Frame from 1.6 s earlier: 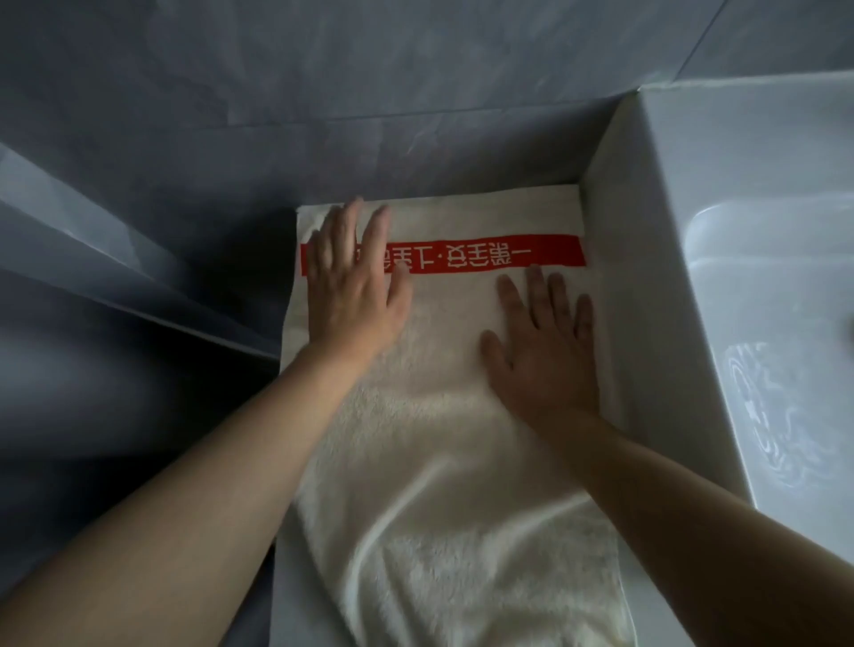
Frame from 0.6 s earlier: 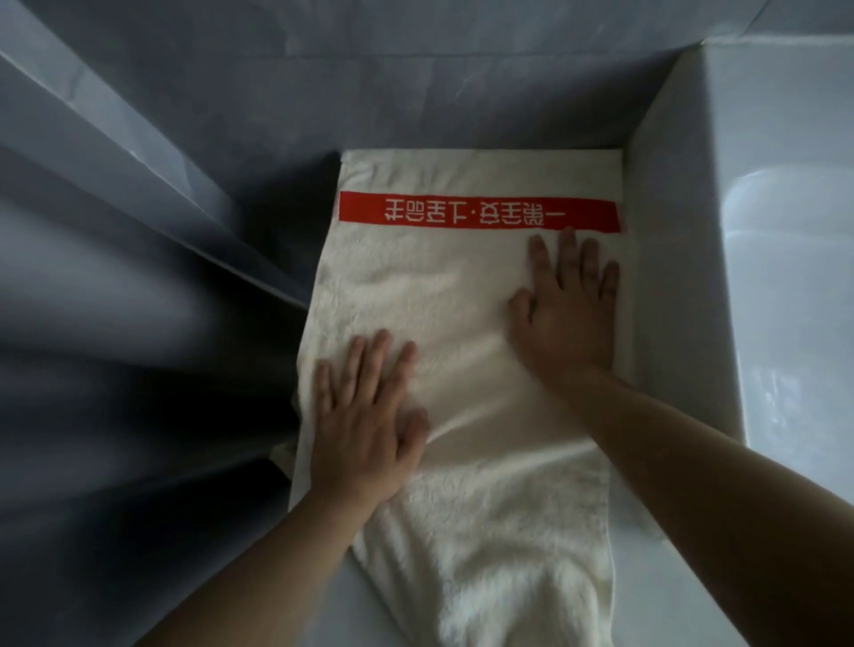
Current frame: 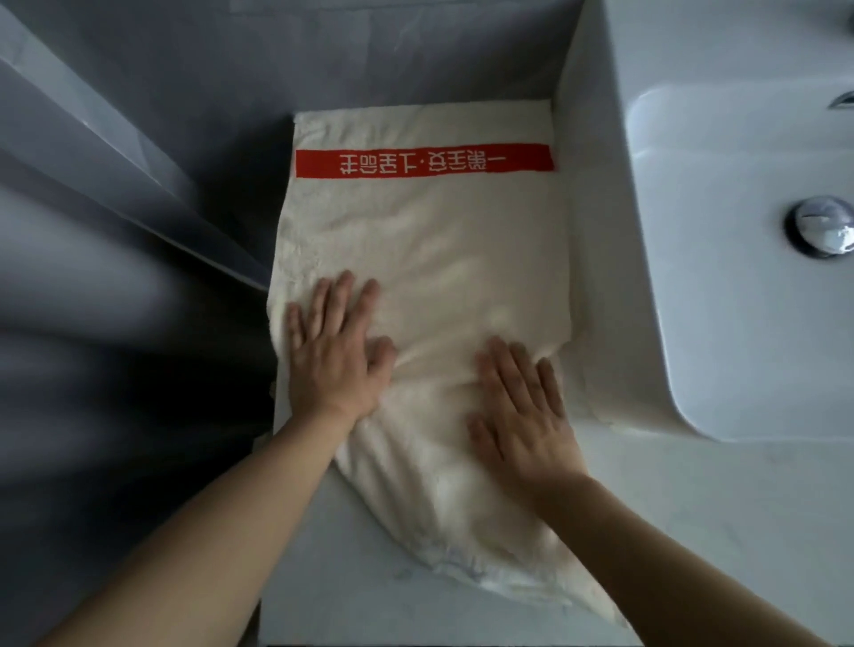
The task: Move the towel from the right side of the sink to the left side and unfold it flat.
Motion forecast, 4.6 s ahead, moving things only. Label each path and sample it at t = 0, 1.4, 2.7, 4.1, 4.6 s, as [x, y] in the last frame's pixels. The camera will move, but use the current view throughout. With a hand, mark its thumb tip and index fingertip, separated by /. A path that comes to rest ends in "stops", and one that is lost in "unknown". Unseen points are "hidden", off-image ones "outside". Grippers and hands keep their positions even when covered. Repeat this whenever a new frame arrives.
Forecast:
cream towel with red stripe: [430, 327] [448, 352] [444, 372] [441, 361] [438, 357]
left hand: [382, 342]/[371, 284] [384, 504]/[388, 482] [380, 603]/[395, 607] [370, 554]/[331, 498] [373, 559]/[316, 502]
right hand: [475, 413]/[488, 352] [520, 434]/[511, 380] [506, 409]/[510, 352] [508, 453]/[525, 383] [514, 477]/[535, 402]

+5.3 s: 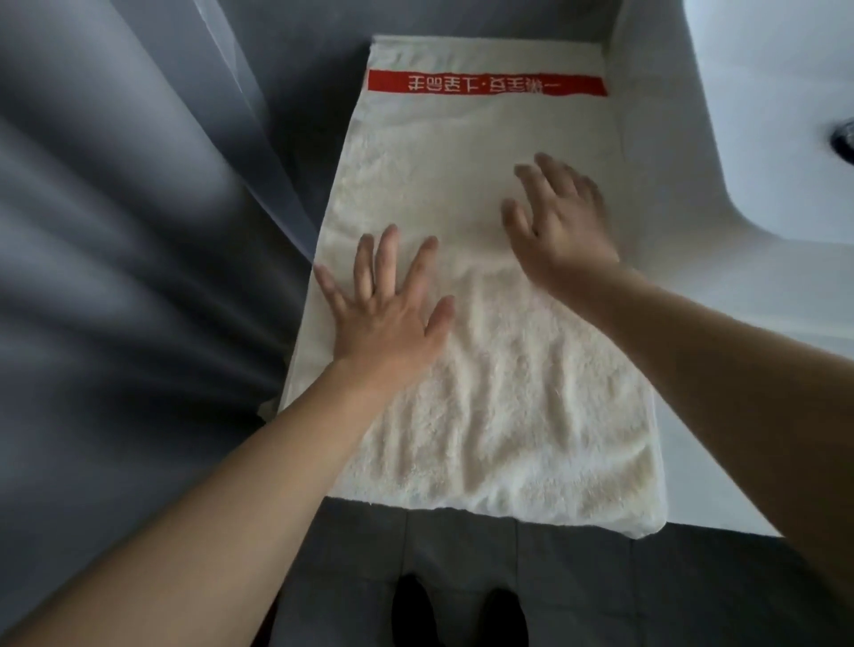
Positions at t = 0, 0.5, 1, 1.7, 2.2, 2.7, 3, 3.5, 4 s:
left hand: [448, 293]/[427, 235] [445, 195]/[424, 150] [460, 112]/[436, 77] [543, 81]/[546, 54] [470, 112]/[459, 69] [444, 162]/[428, 122] [441, 159]/[426, 122] [464, 286]/[434, 228] [465, 279]/[437, 220]
right hand: [513, 197]/[522, 163] [520, 189]/[537, 147] [522, 186]/[538, 144] [522, 183]/[538, 140] [521, 184]/[538, 142] [507, 132]/[521, 92] [500, 139]/[510, 103] [502, 139]/[514, 100] [506, 136]/[522, 99]

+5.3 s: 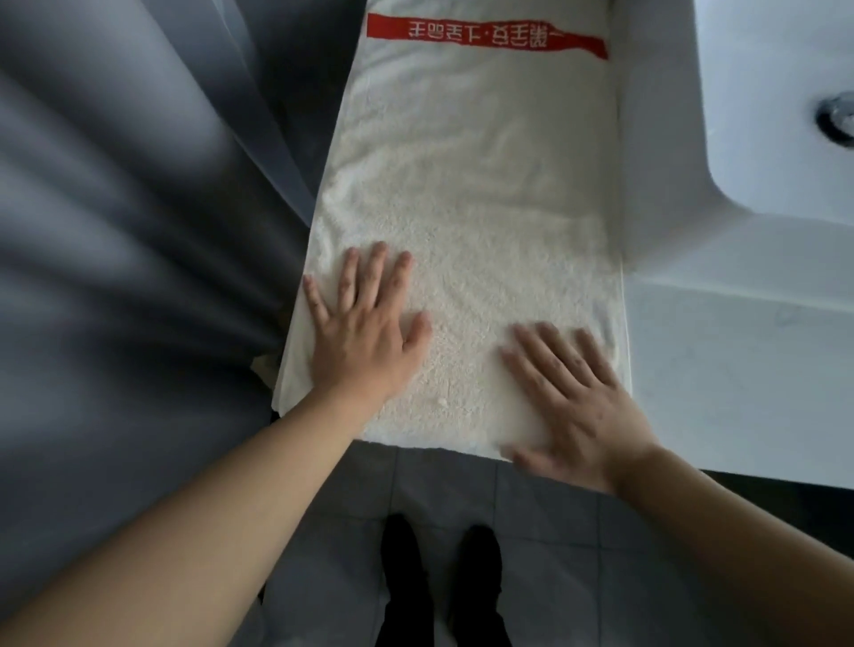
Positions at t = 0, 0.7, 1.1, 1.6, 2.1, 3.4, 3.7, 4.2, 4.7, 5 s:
cream towel with red stripe: [470, 220] [470, 220] [470, 220] [468, 220] [472, 204] [473, 159] [478, 178] [481, 189] [481, 197] [476, 202]
left hand: [423, 310]/[402, 250] [433, 440]/[436, 337] [340, 423]/[317, 327] [303, 425]/[299, 414] [239, 365]/[243, 349] outside outside outside outside outside
right hand: [502, 431]/[514, 339] [527, 447]/[539, 354] [590, 468]/[643, 389] [579, 461]/[675, 445] [637, 428]/[650, 432] outside outside outside [587, 11]/[591, 6] [570, 19]/[574, 24]

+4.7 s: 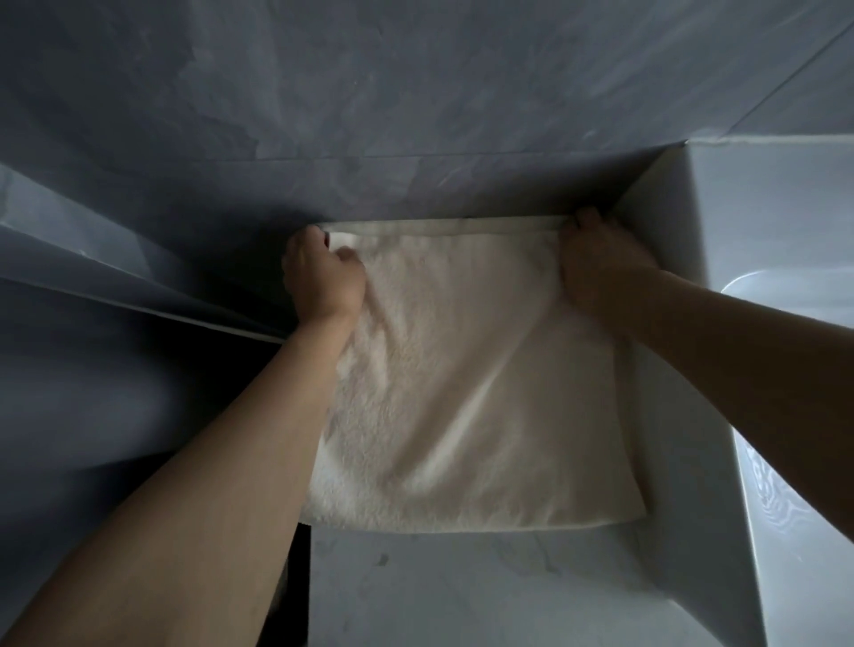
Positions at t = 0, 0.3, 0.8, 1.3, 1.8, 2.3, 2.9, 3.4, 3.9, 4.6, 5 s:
cream towel with red stripe: [474, 374] [469, 385] [482, 408] [505, 454] [471, 416] [447, 465] [457, 407] [470, 376] [471, 370] [469, 372] [469, 384]
left hand: [337, 247]/[326, 244] [359, 249]/[348, 247] [401, 312]/[391, 305] [385, 405]/[353, 402] [91, 479]/outside outside [412, 354]/[403, 300] [427, 303]/[415, 251] [420, 281]/[409, 252] [427, 397]/[402, 336] [422, 451]/[393, 387]
right hand: [576, 248]/[578, 226] [558, 267]/[562, 260] [610, 319]/[598, 308] [766, 385]/[748, 373] outside outside [498, 338]/[518, 288] [505, 321]/[522, 268] [508, 308]/[534, 253] [525, 420]/[544, 362] [513, 423]/[535, 369]

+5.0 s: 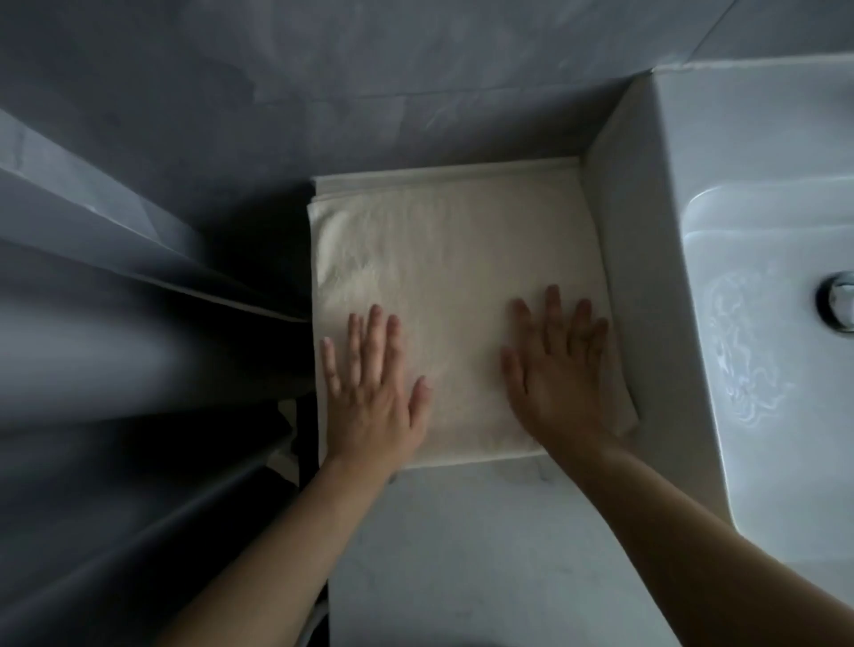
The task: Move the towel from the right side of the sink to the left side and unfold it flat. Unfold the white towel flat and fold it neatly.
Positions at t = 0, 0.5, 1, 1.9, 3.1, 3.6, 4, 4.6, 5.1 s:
cream towel with red stripe: [463, 317] [462, 327] [461, 346] [460, 342] [452, 253] [460, 237] [460, 249] stops
left hand: [422, 380]/[393, 324] [394, 417]/[365, 363] [388, 465]/[384, 395] [327, 425]/[334, 415] [334, 227]/[316, 193] [415, 255]/[399, 204] [391, 249]/[365, 201] [493, 411]/[481, 355] outside
right hand: [505, 350]/[523, 302] [532, 381]/[557, 330] [520, 471]/[511, 405] [571, 420]/[560, 412] [539, 227]/[551, 183] [504, 252]/[531, 196] [526, 240]/[554, 189] [657, 427]/[666, 360] outside

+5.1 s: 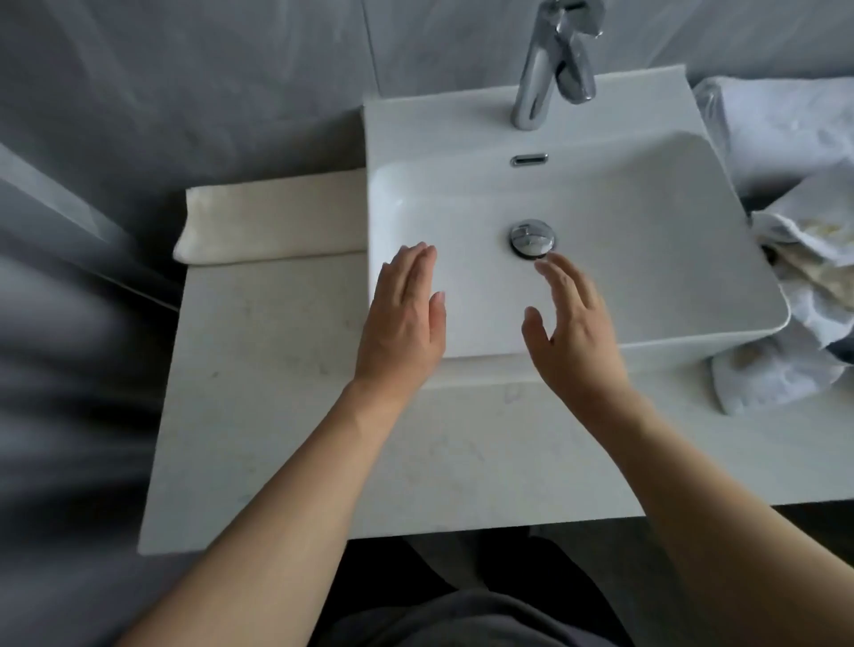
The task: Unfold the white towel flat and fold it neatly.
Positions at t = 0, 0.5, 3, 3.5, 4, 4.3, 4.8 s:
white towel with gold lettering: [814, 216] [814, 216] hidden hidden [240, 339] [292, 392] [324, 388]
left hand: [432, 296]/[424, 257] [670, 289]/[658, 255] unknown
right hand: [536, 310]/[542, 266] [833, 306]/[841, 265] unknown

